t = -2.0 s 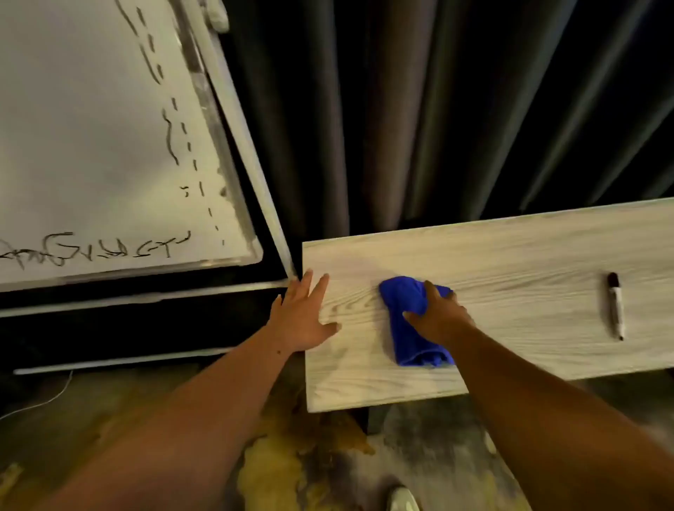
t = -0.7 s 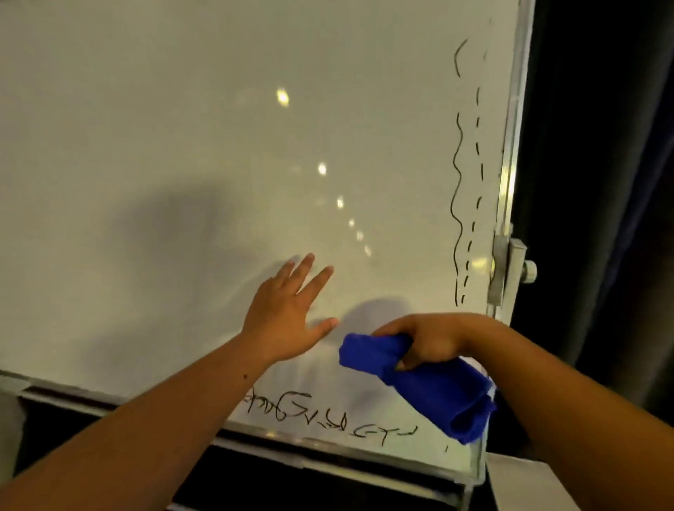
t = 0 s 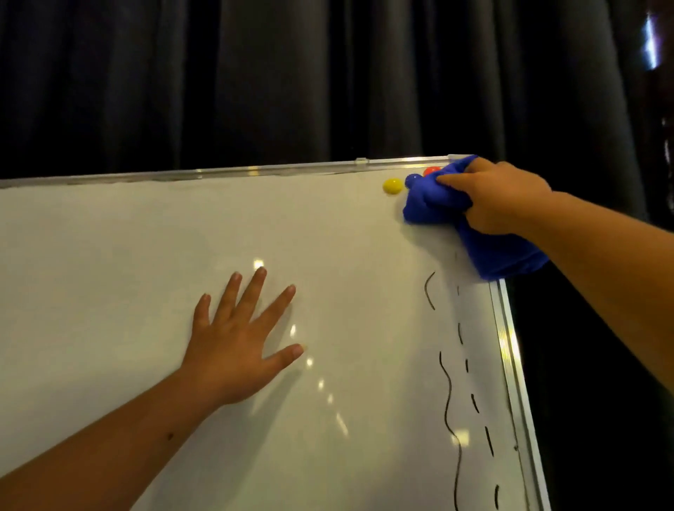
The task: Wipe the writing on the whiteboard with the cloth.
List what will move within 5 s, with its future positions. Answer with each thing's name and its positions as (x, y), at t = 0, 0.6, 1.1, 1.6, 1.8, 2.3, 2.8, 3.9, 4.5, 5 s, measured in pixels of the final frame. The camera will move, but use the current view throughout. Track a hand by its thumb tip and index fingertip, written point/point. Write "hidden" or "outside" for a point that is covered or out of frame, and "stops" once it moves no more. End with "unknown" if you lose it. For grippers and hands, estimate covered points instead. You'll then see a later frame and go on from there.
blue cloth: (474, 221) (470, 308) (470, 381) (485, 446) (479, 332) (477, 443) outside outside outside outside
left hand: (298, 346)/(286, 281) (302, 319)/(294, 266) (304, 319)/(295, 266) (325, 339)/(322, 285) (326, 342)/(321, 286) (348, 354)/(343, 294) (410, 499)/(415, 413) outside/(389, 435) outside/(378, 483) outside/(394, 471)
right hand: (462, 210)/(437, 172) (456, 292)/(433, 250) (446, 357)/(423, 319) (450, 416)/(424, 368) (458, 300)/(443, 280) (459, 409)/(441, 363) (480, 476)/(453, 418) (465, 473)/(491, 416) (471, 491)/(485, 447) outside

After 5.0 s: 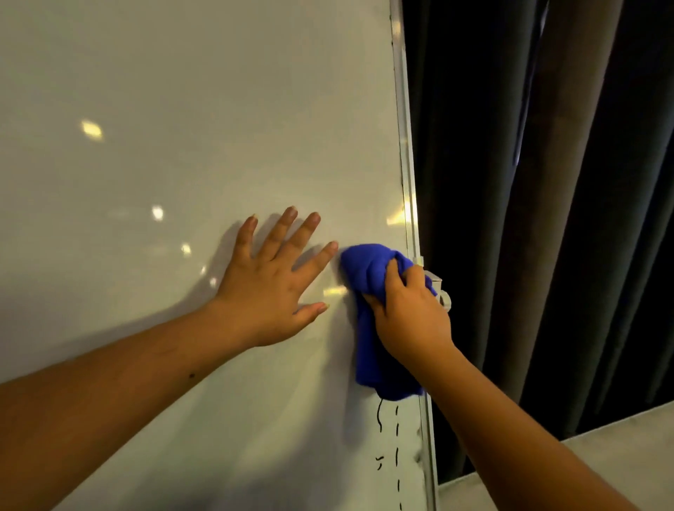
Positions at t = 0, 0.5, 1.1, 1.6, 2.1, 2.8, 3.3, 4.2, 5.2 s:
blue cloth: (386, 321) (393, 334) (400, 383) (404, 451) (412, 501) (391, 443) outside outside outside
left hand: (329, 297)/(331, 230) (342, 313)/(344, 250) (351, 328)/(360, 265) (350, 356)/(361, 292) (345, 390)/(357, 325) (339, 404)/(359, 338) (316, 448)/(343, 393) (318, 453)/(345, 398) (250, 470)/(282, 408)
right hand: (370, 293)/(388, 260) (382, 311)/(393, 274) (392, 393)/(397, 345) (400, 469)/(384, 417) outside/(387, 465) (384, 447)/(384, 396) outside/(418, 457) outside outside

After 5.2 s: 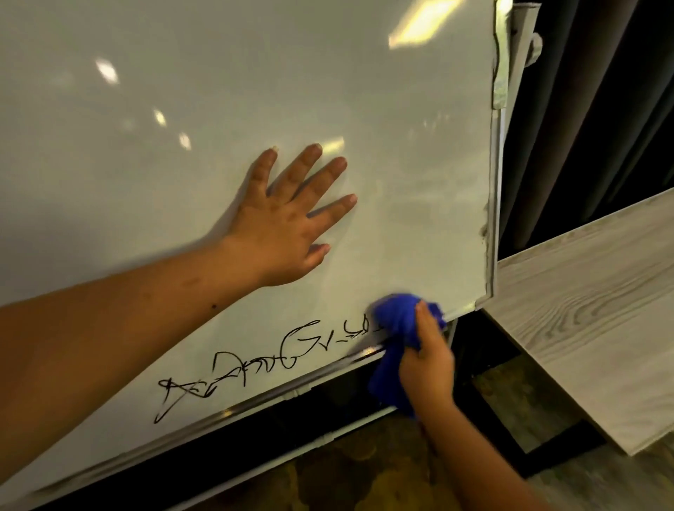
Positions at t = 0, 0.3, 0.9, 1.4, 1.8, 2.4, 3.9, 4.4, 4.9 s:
blue cloth: (403, 343) (340, 367) (324, 374) (369, 340) (329, 367) (295, 369) (277, 386) (272, 383) (201, 403)
left hand: (335, 242)/(355, 183) (301, 257)/(321, 196) (291, 257)/(312, 198) (277, 270)/(296, 211) (242, 278)/(262, 219) (226, 281)/(248, 224) (158, 313)/(178, 256) (156, 324)/(176, 267) (148, 325)/(172, 268)
right hand: (409, 339)/(413, 299) (339, 351)/(346, 338) (324, 368)/(334, 329) (377, 332)/(392, 300) (343, 361)/(352, 321) (311, 361)/(312, 324) (269, 378)/(288, 346) (275, 399)/(286, 347) (210, 425)/(195, 373)

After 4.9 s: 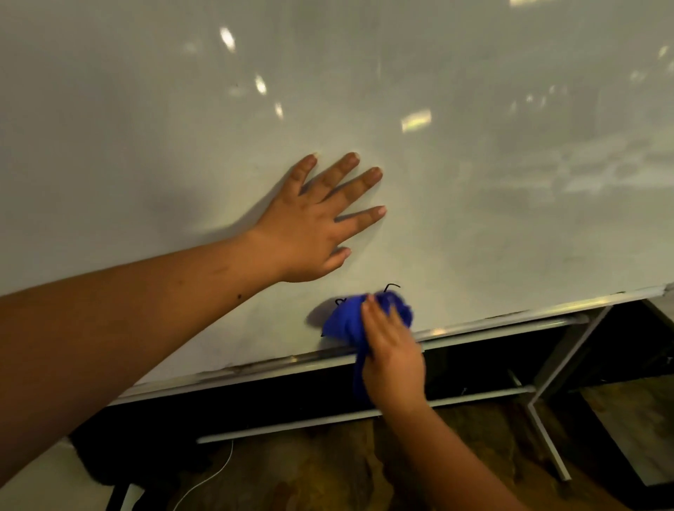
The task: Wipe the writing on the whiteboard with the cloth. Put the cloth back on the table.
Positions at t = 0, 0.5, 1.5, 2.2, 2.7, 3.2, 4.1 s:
blue cloth: (368, 332) (365, 358) (343, 354) (365, 337) (469, 317) (633, 278) outside
left hand: (354, 247)/(384, 196) (353, 243)/(383, 192) (352, 245)/(383, 195) (342, 254)/(371, 203) (416, 263)/(453, 211) (511, 277)/(558, 229) outside
right hand: (371, 353)/(367, 303) (359, 376)/(344, 327) (332, 373)/(311, 324) (361, 358)/(346, 307) (476, 339)/(455, 291) (654, 284)/(660, 230) outside

